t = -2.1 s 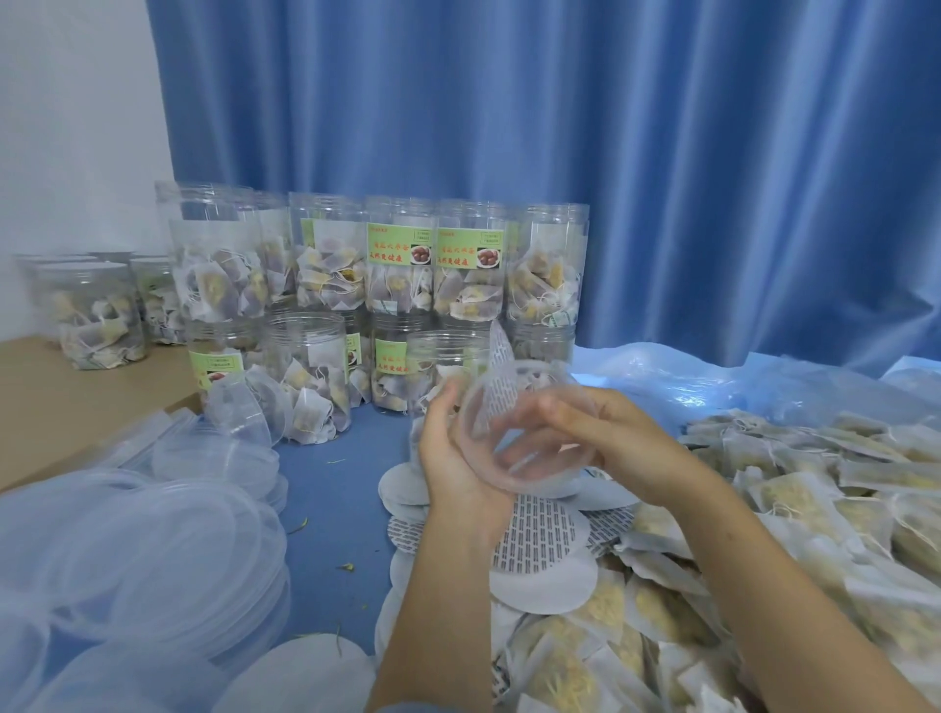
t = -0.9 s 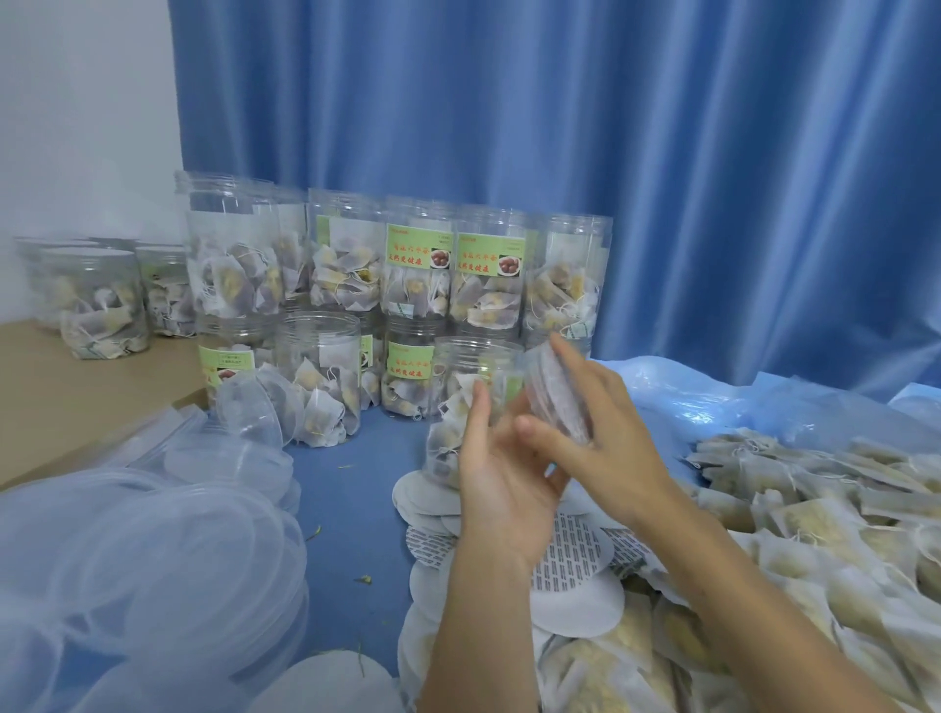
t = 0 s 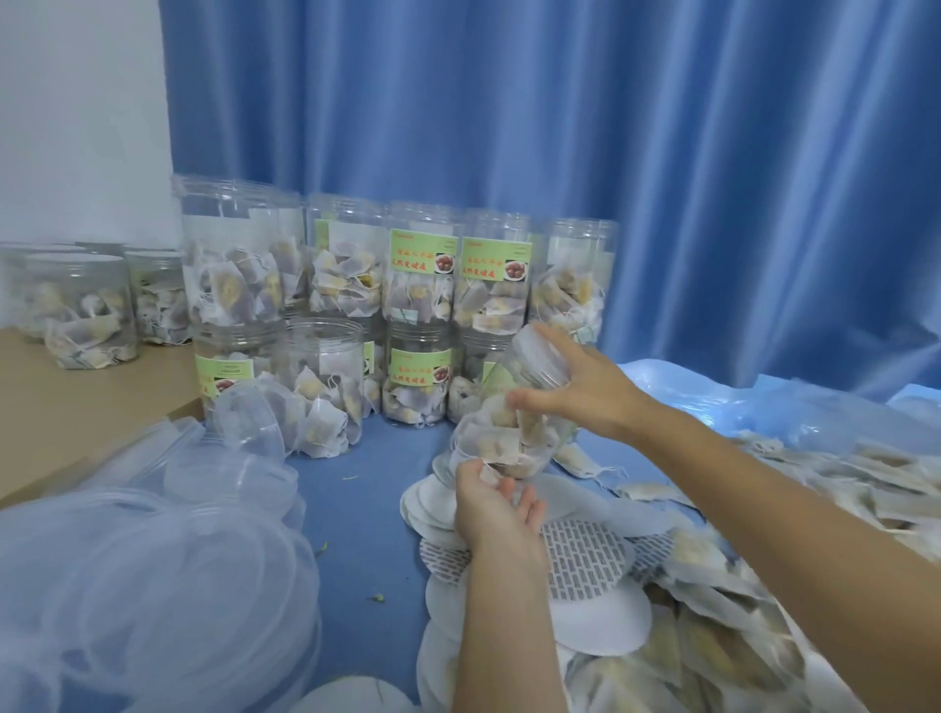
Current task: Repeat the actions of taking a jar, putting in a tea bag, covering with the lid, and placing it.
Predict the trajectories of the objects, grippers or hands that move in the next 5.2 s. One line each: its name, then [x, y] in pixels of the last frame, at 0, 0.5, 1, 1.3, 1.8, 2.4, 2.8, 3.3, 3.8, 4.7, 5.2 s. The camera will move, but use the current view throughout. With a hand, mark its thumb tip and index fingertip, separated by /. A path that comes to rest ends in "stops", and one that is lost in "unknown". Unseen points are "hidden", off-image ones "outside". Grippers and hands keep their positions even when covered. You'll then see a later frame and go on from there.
clear jar of tea bags with green label: [513, 416] [517, 419] [508, 437] [500, 433] [520, 431] [502, 411] [508, 359] [399, 309] outside outside outside
clear plastic screw lid: [541, 360] [568, 407] [559, 441] [558, 427] [577, 415] [536, 377] [542, 350] [432, 274] outside outside outside
round printed seal liner: [545, 357] hidden hidden hidden hidden [631, 374] [655, 338] [460, 199] outside outside hidden
left hand: [486, 456]/[506, 472] [482, 398]/[505, 400] [487, 410]/[499, 417] [483, 413]/[500, 420] [490, 412]/[522, 425] [475, 395]/[532, 413] [580, 436]/[557, 334] [431, 368]/[393, 175] outside outside [75, 364]/[123, 289]
right hand: [504, 395]/[533, 316] [626, 410]/[614, 339] [627, 404]/[606, 415] [595, 487]/[600, 360] [586, 430]/[609, 348] [603, 448]/[628, 336] [602, 388]/[677, 299] [383, 300]/[485, 124] outside outside [97, 384]/[61, 312]

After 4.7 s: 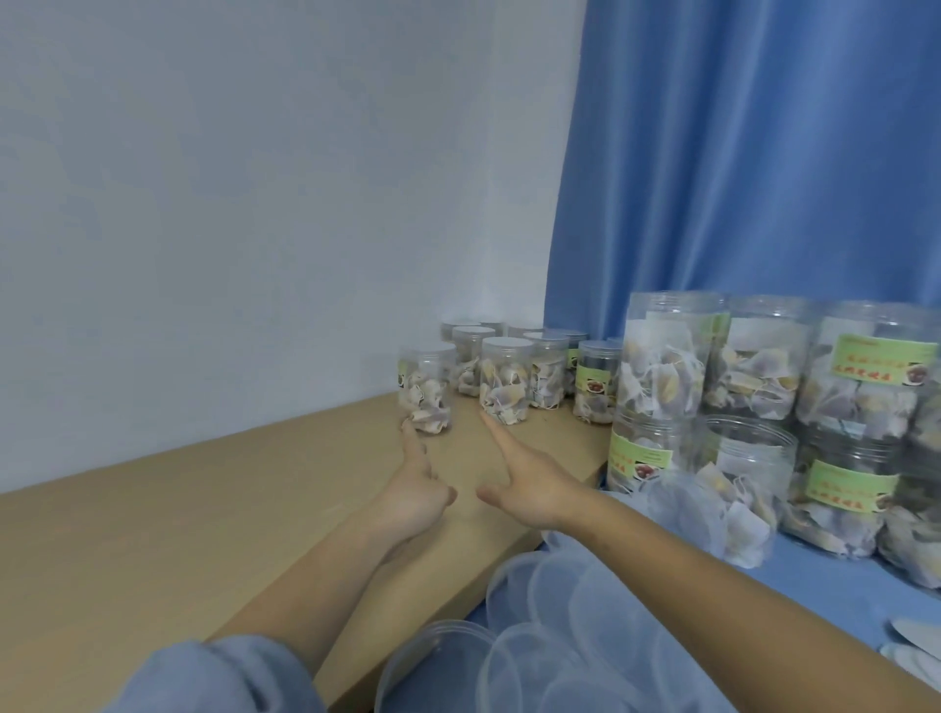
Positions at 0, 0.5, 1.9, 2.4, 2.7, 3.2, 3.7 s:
clear jar of tea bags with green label: [738, 490] [738, 490] [738, 490] [738, 490] [814, 507] outside [913, 564]
left hand: [451, 489]/[404, 414] [690, 477]/[692, 411] unknown
right hand: [470, 484]/[475, 401] [707, 498]/[659, 428] [909, 527]/[903, 478] [765, 487]/[770, 439] [843, 495]/[877, 477] outside outside

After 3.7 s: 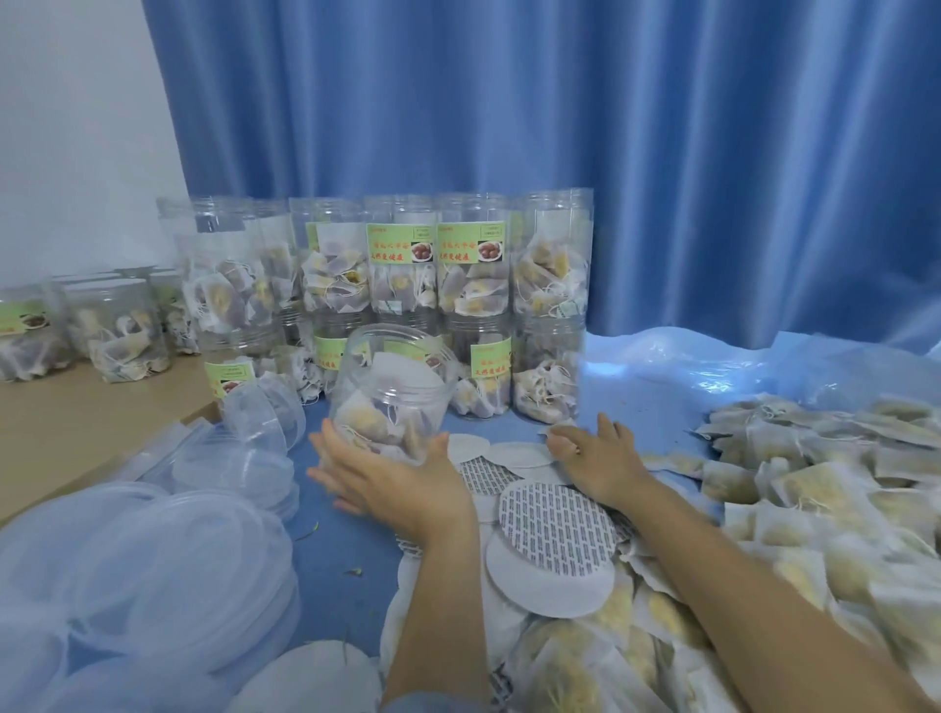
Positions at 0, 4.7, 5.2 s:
clear jar of tea bags with green label: [390, 400] [336, 438] [340, 431]
clear plastic screw lid: hidden [326, 322] [343, 373]
round printed seal liner: hidden [326, 322] [344, 366]
right hand: [555, 437]/[550, 427] [290, 359]/[299, 297] [318, 445]/[311, 348]

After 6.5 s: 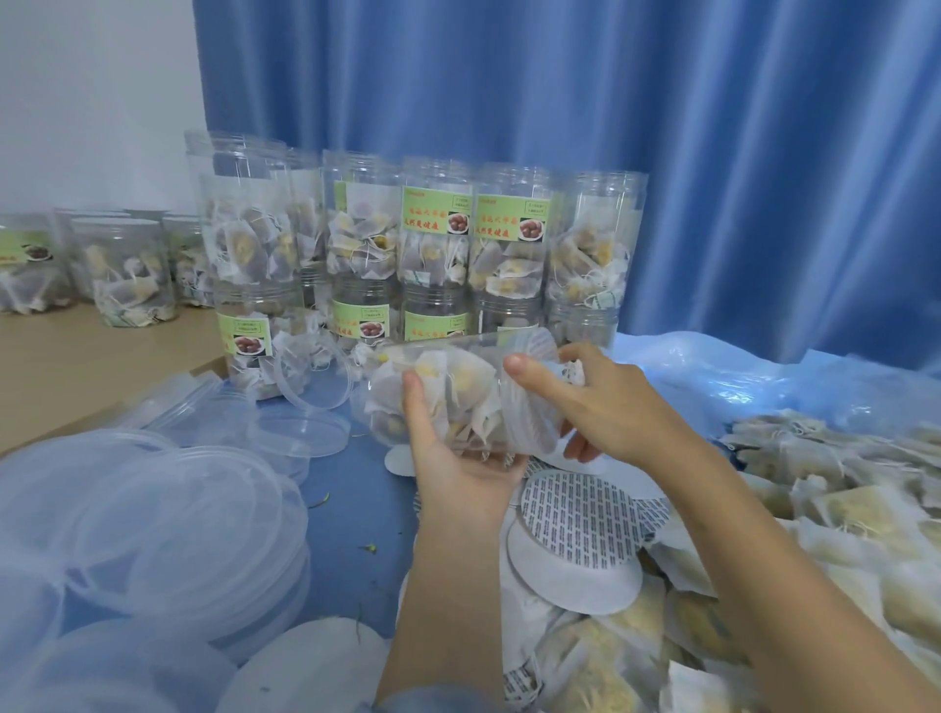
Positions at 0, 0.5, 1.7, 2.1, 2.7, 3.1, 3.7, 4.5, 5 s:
clear jar of tea bags with green label: [453, 393] [484, 375] [38, 318] outside [60, 264] stops
clear plastic screw lid: [531, 390] [542, 350] [97, 245] outside [57, 219] stops
round printed seal liner: [536, 367] [548, 348] [93, 237] outside [53, 213] stops
clear jar of tea bags with green label: [243, 210] [243, 210] [243, 210] [243, 210] [243, 210] [243, 210] [243, 202] [305, 193] [352, 440]
left hand: [419, 365]/[489, 367] [438, 360]/[514, 376] outside outside outside [15, 265]/[39, 192] [275, 178]/[191, 89] [297, 207]/[269, 134] [339, 393]/[355, 332]
right hand: [514, 360]/[543, 346] [491, 384]/[555, 259] outside outside outside [37, 245]/outside [333, 198]/[317, 189] [287, 207]/[302, 64] [346, 421]/[386, 323]

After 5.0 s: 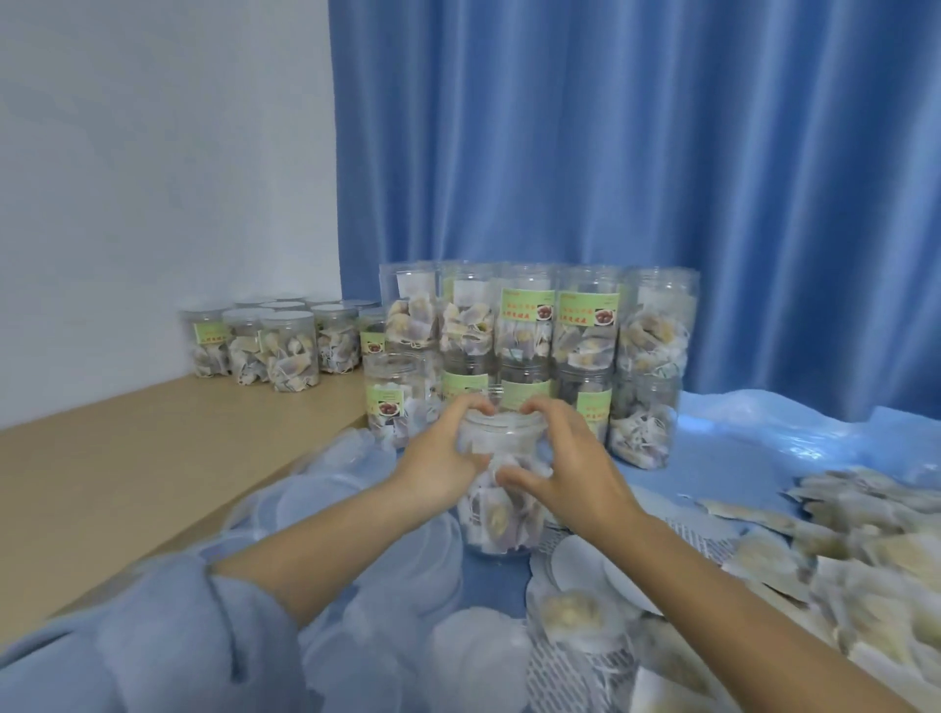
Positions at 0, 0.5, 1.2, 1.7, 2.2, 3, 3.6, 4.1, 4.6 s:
clear jar of tea bags with green label: [500, 482] [494, 491] [498, 446] [507, 464] [520, 466] stops
white tea bag: [575, 617] [575, 617] [575, 617] [575, 617] [594, 610] [484, 428] [529, 422] [511, 429] [496, 436]
left hand: [488, 450]/[499, 411] [510, 529]/[480, 449] [499, 445]/[475, 411] [521, 478]/[479, 435] [570, 519]/[556, 523] [508, 441]/[487, 436] [515, 434]/[516, 430] [517, 454]/[503, 442] [574, 529]/[564, 547]
right hand: [493, 470]/[514, 403] [503, 493]/[535, 411] [516, 478]/[525, 424] [524, 505]/[546, 445] [579, 616]/[562, 593] [528, 423]/[541, 376] [534, 409]/[541, 398] [562, 455]/[573, 414] [620, 560]/[639, 553]

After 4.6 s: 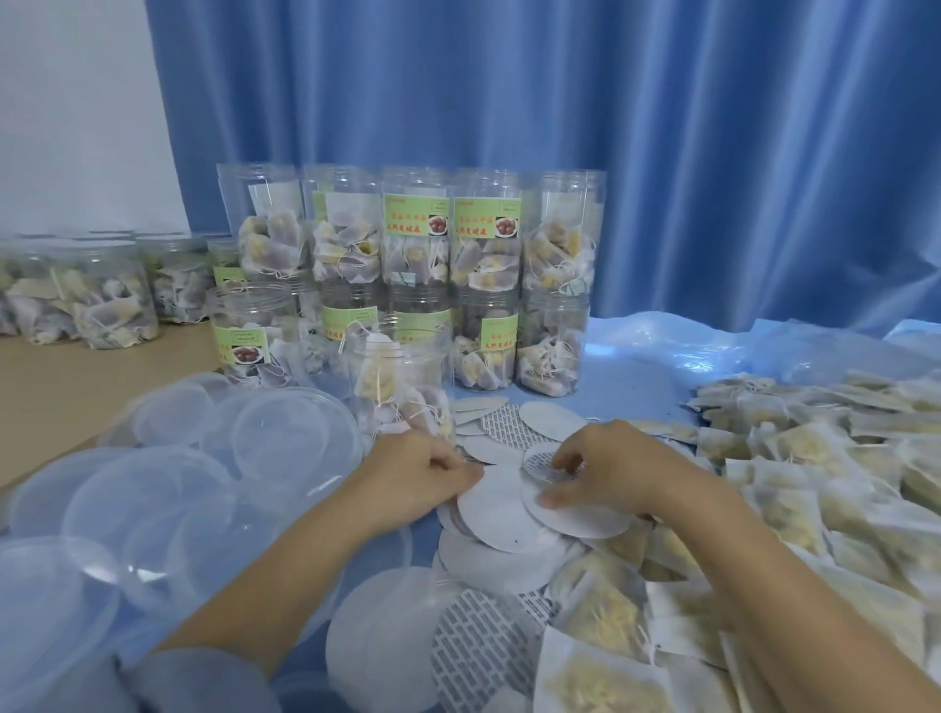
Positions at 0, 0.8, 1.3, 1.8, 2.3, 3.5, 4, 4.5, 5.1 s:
clear jar of tea bags with green label: [403, 390] [403, 390] [403, 390] [403, 390] [403, 390] [423, 372] [460, 394] [421, 376] [418, 381]
round printed seal liner: [556, 463] [497, 424] [426, 451] [391, 478] [424, 423] [414, 264] [446, 343] [490, 291] [448, 290]
clear plastic screw lid: hidden [386, 525] [388, 503] [389, 479] [430, 423] [420, 266] [455, 347] [494, 292] [453, 294]
left hand: [480, 468]/[470, 490] [451, 432]/[411, 471] unknown
right hand: [533, 494]/[553, 483] [517, 401]/[501, 359] [462, 428]/[452, 391] [392, 436]/[376, 457] [375, 504]/[394, 370] [408, 265]/[399, 265] [451, 377]/[397, 342] [468, 347]/[494, 235] [427, 332]/[448, 243]

